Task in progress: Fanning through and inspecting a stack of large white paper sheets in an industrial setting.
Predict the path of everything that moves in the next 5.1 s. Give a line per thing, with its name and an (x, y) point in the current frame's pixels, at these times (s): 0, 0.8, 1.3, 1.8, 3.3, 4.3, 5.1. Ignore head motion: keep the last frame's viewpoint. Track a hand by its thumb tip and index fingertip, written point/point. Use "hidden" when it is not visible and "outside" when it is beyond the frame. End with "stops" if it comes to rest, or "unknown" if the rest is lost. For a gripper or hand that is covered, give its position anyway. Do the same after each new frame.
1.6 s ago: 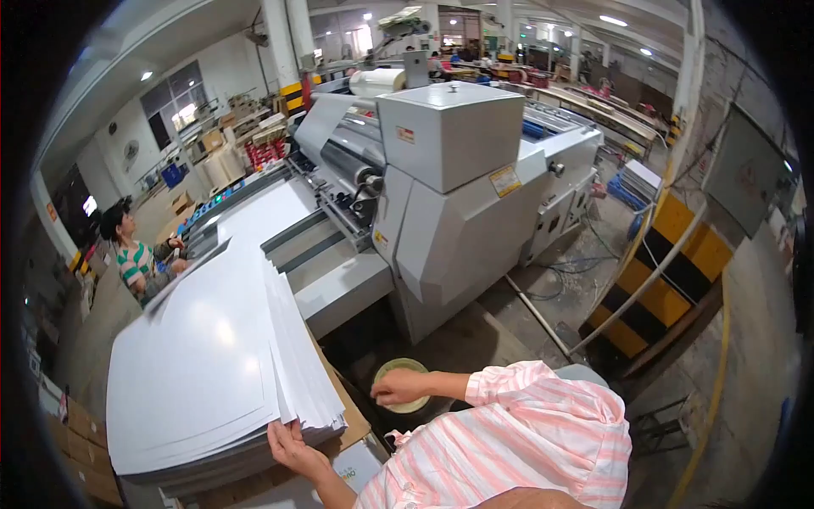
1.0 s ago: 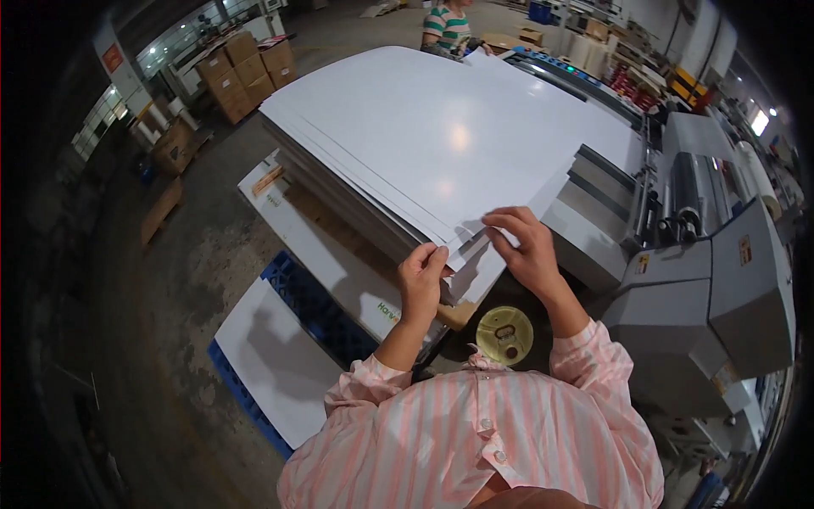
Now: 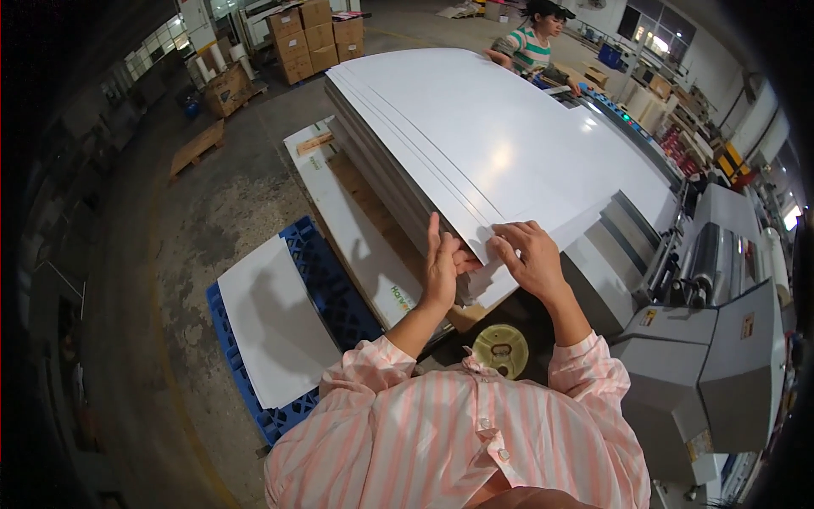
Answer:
bunch of large white paper sheets: (471, 146) (464, 122) (468, 135) (475, 111) (472, 126) stops
left hand: (443, 234)/(439, 215) (476, 232)/(465, 221) (478, 243)/(482, 247) (471, 239)/(447, 213) (468, 233)/(452, 213) (476, 235)/(477, 246) (484, 242)/(484, 228)
right hand: (499, 242)/(500, 233) (517, 193)/(513, 197) (499, 234)/(493, 213) (518, 204)/(513, 194) (503, 224)/(499, 214) (494, 234)/(496, 217) (502, 223)/(499, 212)

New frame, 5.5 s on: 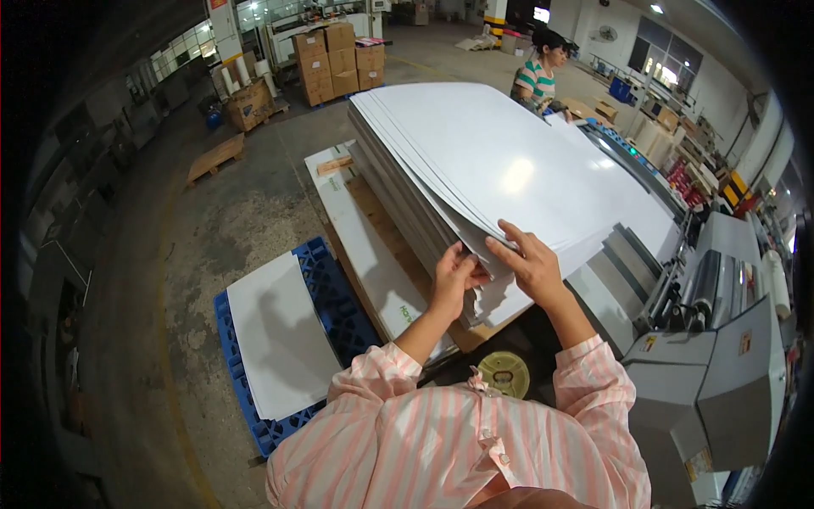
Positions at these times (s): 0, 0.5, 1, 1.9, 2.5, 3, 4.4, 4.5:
left hand: (475, 254)/(471, 240) (472, 251)/(474, 245) (477, 251)/(482, 254) (482, 255)/(490, 249) (481, 266)/(478, 251) (469, 260)/(473, 248) (457, 242)/(464, 234) (458, 243)/(467, 238)
right hand: (514, 259)/(493, 239) (508, 261)/(502, 246) (510, 256)/(505, 241) (506, 257)/(501, 237) (510, 261)/(497, 238) (506, 273)/(507, 259) (508, 255)/(501, 241) (499, 256)/(502, 246)

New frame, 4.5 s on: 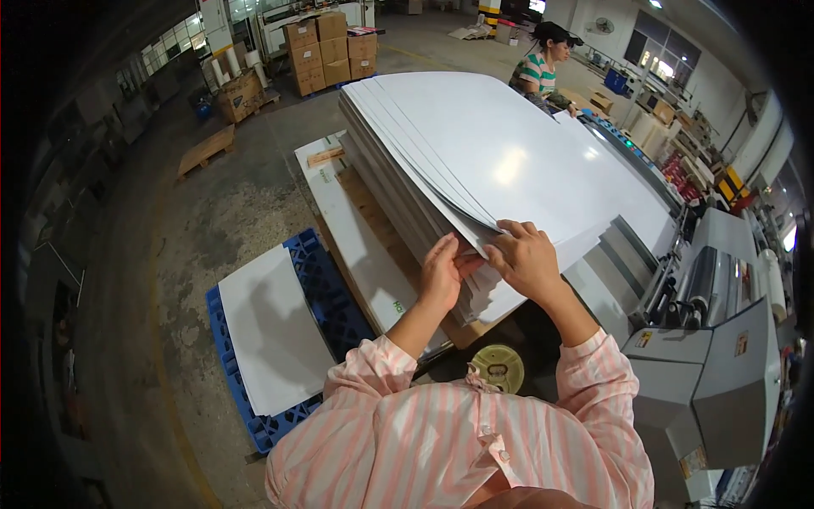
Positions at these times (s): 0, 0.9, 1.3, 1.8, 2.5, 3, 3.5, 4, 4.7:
bunch of large white paper sheets: (471, 150) (471, 151) (491, 133) (465, 149) (476, 153) (473, 160) (503, 139) (473, 161) (478, 164)
left hand: (453, 240)/(462, 235) (478, 254)/(482, 266) (487, 265)/(484, 275) (485, 257)/(487, 248) (469, 254)/(455, 235) (472, 248)/(465, 240) (479, 258)/(477, 248) (479, 259)/(482, 263) (481, 260)/(480, 266)
right hand: (495, 254)/(499, 244) (504, 251)/(498, 232) (552, 197)/(539, 194) (502, 253)/(502, 237) (510, 255)/(500, 237) (506, 268)/(500, 252) (530, 215)/(525, 213) (503, 254)/(498, 246) (514, 251)/(514, 239)

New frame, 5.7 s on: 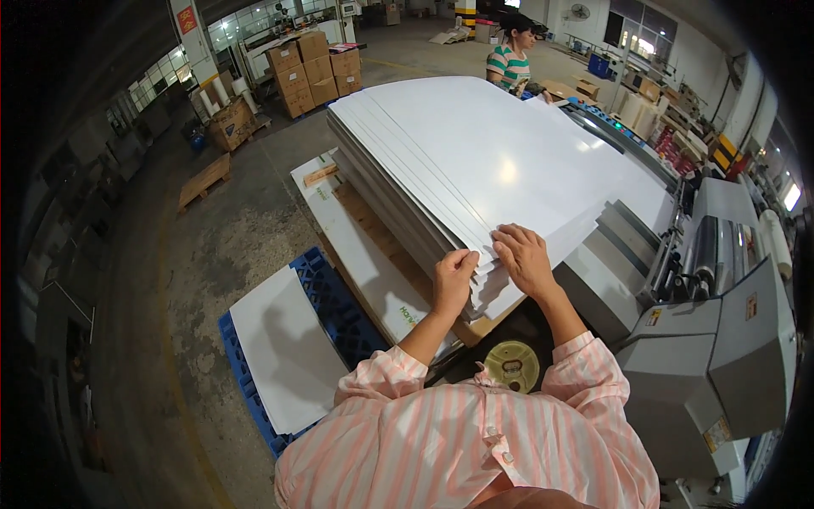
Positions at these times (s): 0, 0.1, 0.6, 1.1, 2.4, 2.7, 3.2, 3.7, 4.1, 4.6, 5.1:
bunch of large white paper sheets: (464, 162) (464, 160) (467, 159) (505, 164) (521, 154) (514, 153) (506, 152) (497, 166) (465, 155) stops
left hand: (477, 255)/(477, 258) (476, 255)/(477, 258) (472, 256)/(474, 258) (458, 262)/(462, 260) (446, 258)/(448, 265) (444, 258)/(446, 265) (453, 262)/(454, 269) (455, 267)/(454, 276) (468, 264)/(470, 269) (467, 257)/(472, 255) (447, 258)/(443, 246)
right hand: (499, 249)/(498, 235) (497, 251)/(497, 236) (488, 265)/(490, 242) (475, 277)/(484, 253) (521, 261)/(514, 240) (499, 271)/(496, 265) (503, 277)/(502, 265) (516, 270)/(518, 252) (506, 249)/(504, 240) (492, 261)/(487, 243) (479, 266)/(485, 254)

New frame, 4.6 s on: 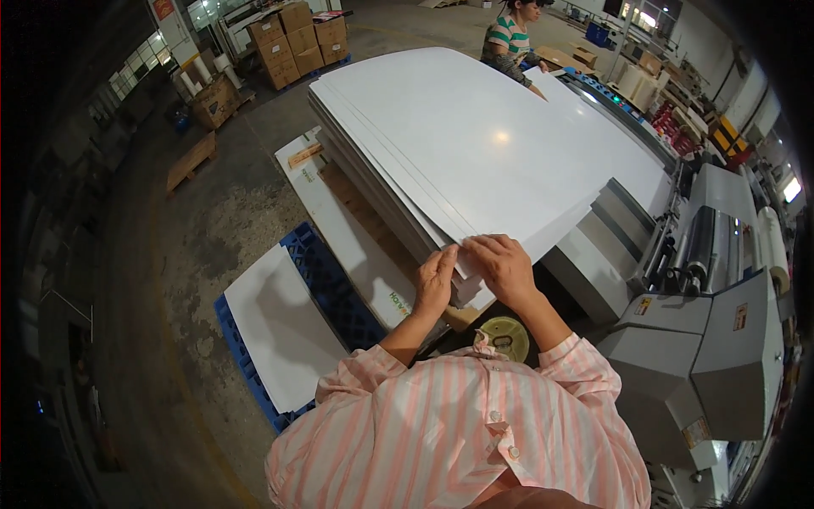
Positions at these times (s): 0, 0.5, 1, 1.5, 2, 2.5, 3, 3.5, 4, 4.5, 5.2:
bunch of large white paper sheets: (452, 143) (448, 145) (447, 138) (448, 130) (448, 114) (445, 142) (446, 143) (452, 139) (446, 142) (447, 142) (455, 123)
left hand: (450, 252)/(456, 247) (430, 253)/(427, 237) (453, 253)/(430, 234) (461, 261)/(460, 271) (464, 259)/(463, 244) (448, 257)/(424, 231) (452, 249)/(431, 235) (448, 255)/(432, 235) (449, 250)/(440, 234) (447, 248)/(439, 232) (459, 260)/(461, 268)
right hand: (476, 260)/(470, 242) (462, 264)/(469, 251) (483, 245)/(477, 226) (489, 229)/(483, 212) (512, 189)/(500, 197) (489, 254)/(468, 229) (484, 255)/(479, 239) (484, 241)/(479, 230) (488, 261)/(473, 247) (478, 255)/(479, 246) (507, 206)/(501, 207)

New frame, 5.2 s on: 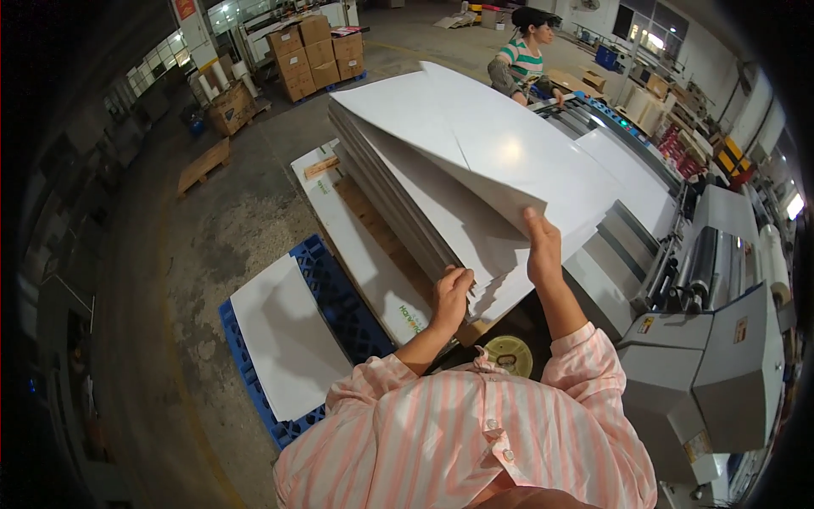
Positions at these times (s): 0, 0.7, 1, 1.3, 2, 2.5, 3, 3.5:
bunch of large white paper sheets: (468, 143) (501, 160) (495, 163) (491, 166) (464, 159) (465, 138) (464, 158) (461, 159)
left hand: (469, 274)/(470, 283) (457, 273)/(452, 255) (448, 267)/(428, 246) (447, 265)/(442, 249) (454, 259)/(454, 249) (465, 270)/(467, 279) (466, 267)/(468, 258) (459, 268)/(438, 244)
right hand: (516, 222)/(509, 223) (491, 243)/(487, 241) (489, 252)/(487, 240) (484, 272)/(472, 252) (492, 268)/(487, 250) (529, 205)/(516, 213) (491, 265)/(491, 249) (499, 260)/(490, 248)

